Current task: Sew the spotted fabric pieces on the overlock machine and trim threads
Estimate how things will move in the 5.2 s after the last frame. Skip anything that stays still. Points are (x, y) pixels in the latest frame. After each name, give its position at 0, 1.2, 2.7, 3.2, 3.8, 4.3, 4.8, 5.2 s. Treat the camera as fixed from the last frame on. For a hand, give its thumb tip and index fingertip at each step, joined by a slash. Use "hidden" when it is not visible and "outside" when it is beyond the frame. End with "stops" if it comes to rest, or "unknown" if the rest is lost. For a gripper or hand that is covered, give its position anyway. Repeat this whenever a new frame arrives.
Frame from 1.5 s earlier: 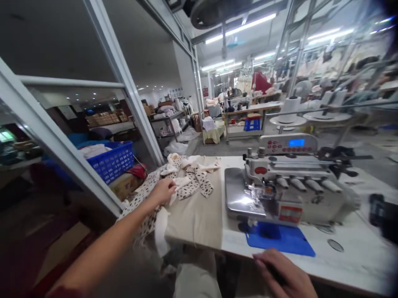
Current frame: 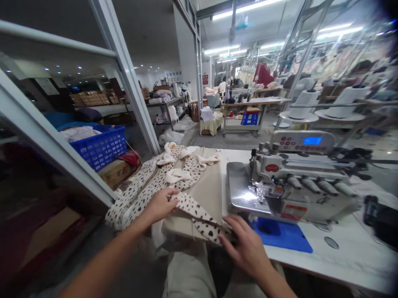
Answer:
cream spotted fabric strip: (199, 217) (200, 215) (211, 217) (221, 218) (238, 223) (250, 222) (253, 225) (265, 220)
cream spotted fabric strip: (187, 172) (162, 182) (162, 189) (183, 180) (192, 188) (202, 181) (208, 182) (212, 187)
black thread snips: (229, 232) (229, 232) hidden (210, 218) (255, 219) (269, 215) (281, 222) (283, 223)
left hand: (178, 201)/(180, 193) (150, 182)/(151, 178) (173, 196)/(171, 198) (188, 191)/(184, 194) (236, 207)/(231, 205) (247, 204)/(247, 199) (256, 198)/(261, 201) (262, 210)/(270, 206)
right hand: (226, 231)/(223, 219) (226, 232)/(222, 225) (194, 218)/(190, 221) (202, 216)/(201, 218) (239, 210)/(232, 210) (252, 206)/(246, 207) (266, 208)/(261, 217) (268, 210)/(262, 218)

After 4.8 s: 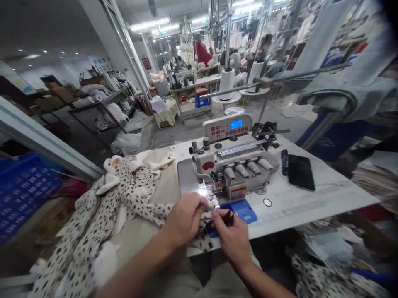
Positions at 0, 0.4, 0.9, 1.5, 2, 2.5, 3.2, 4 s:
cream spotted fabric strip: (204, 238) (214, 225) (212, 221) (214, 220) hidden hidden (204, 241) (220, 217)
cream spotted fabric strip: (149, 211) (156, 214) (157, 216) (157, 215) (157, 214) (158, 215) (152, 211) (156, 215)
black thread snips: (228, 219) (230, 219) hidden hidden hidden hidden (225, 213) (240, 218)
left hand: (201, 206)/(207, 208) (209, 217)/(216, 209) (211, 218)/(216, 208) (210, 216)/(214, 210) (208, 217)/(214, 205) (209, 219)/(213, 203) (209, 211)/(200, 192) (218, 224)/(223, 220)
right hand: (213, 212)/(213, 220) (215, 212)/(214, 219) (230, 205)/(233, 218) (224, 203)/(228, 213) (223, 201)/(226, 210) (227, 203)/(230, 213) (232, 215)/(224, 213) (223, 218)/(224, 212)

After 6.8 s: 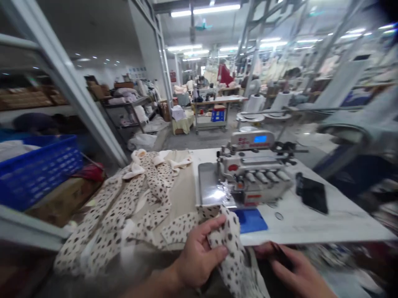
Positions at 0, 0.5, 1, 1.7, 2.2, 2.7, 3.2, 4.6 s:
cream spotted fabric strip: (233, 252) (269, 266) (262, 274) (236, 277) (206, 221) (201, 216) (257, 240) (211, 223)
cream spotted fabric strip: (177, 228) (193, 228) (186, 228) (157, 230) (158, 222) (153, 221) (165, 226) (189, 228)
black thread snips: (281, 257) (279, 232) (270, 243) (224, 225) (233, 230) (255, 223) (229, 221) (235, 217)
left hand: (225, 250)/(223, 220) (252, 295)/(269, 272) (229, 233)/(230, 234) (207, 220)/(206, 233) (169, 165)/(166, 169) (153, 169)/(146, 173) (216, 219)/(221, 215) (221, 208)/(216, 209)
right hand: (265, 263)/(260, 256) (267, 234)/(262, 230) (260, 249)/(262, 254) (211, 221)/(215, 231) (218, 235)/(222, 235) (247, 226)/(252, 229) (215, 214)/(216, 216) (220, 212)/(223, 218)

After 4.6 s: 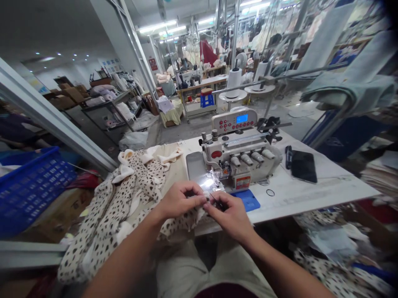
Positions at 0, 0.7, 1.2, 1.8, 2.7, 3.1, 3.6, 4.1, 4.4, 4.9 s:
cream spotted fabric strip: (198, 215) (204, 212) (219, 202) (235, 216) (233, 217) (234, 217) (233, 217) (234, 215) (235, 213) (231, 213)
cream spotted fabric strip: (174, 225) (177, 226) (180, 203) (176, 212) (175, 212) (176, 212) (177, 212) (178, 210) (179, 209) (180, 196)
black thread snips: (221, 205) (224, 202) (231, 199) hidden hidden hidden hidden hidden hidden hidden
left hand: (206, 199)/(202, 200) (211, 197)/(209, 194) (220, 191)/(220, 193) (219, 198)/(223, 196) (220, 202)/(223, 195) (221, 203)/(223, 190) (221, 202)/(222, 189) (223, 203)/(221, 188) (223, 204)/(219, 192) (218, 191)/(209, 176)
right hand: (206, 203)/(210, 208) (211, 202)/(213, 207) (219, 194)/(219, 202) (235, 189)/(237, 201) (232, 190)/(236, 199) (228, 185)/(234, 197) (228, 184)/(233, 195) (240, 191)/(237, 198) (246, 189)/(239, 195) (245, 195)/(242, 199)

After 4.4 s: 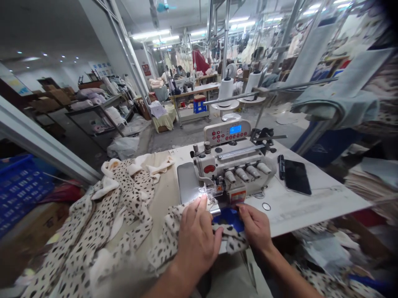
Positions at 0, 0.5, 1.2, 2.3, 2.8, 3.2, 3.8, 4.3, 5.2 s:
cream spotted fabric strip: (231, 238) (228, 237) (217, 229) (187, 239) (176, 255) (202, 241) (207, 252) (213, 248) (212, 226)
cream spotted fabric strip: (167, 236) (169, 218) (167, 260) outside outside hidden hidden hidden (210, 267)
black thread snips: hidden hidden (240, 231) (221, 236) (211, 238) (239, 274) (220, 229) (228, 226) (231, 223)
left hand: (218, 226)/(214, 212) (212, 210)/(202, 193) (216, 247)/(223, 243) (150, 188)/(155, 178) (183, 233)/(186, 214) (192, 186)/(194, 180) (202, 228)/(208, 221) (208, 223)/(214, 212) (215, 228)/(221, 218)
right hand: (242, 206)/(235, 212) (242, 215)/(238, 218) (223, 225)/(218, 220) unknown

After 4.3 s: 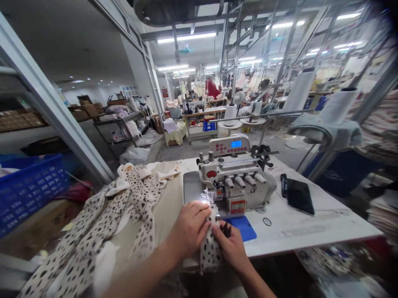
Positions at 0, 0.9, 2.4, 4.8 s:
cream spotted fabric strip: (210, 247) (210, 227) (202, 201) (193, 182)
cream spotted fabric strip: hidden (206, 264) (211, 262) (210, 242)
left hand: (208, 222)/(213, 213) (213, 227)/(220, 219) (214, 230)/(220, 220) outside
right hand: (213, 226)/(210, 232) (217, 222)/(213, 230) (217, 222)/(213, 229) (210, 234)/(208, 233)

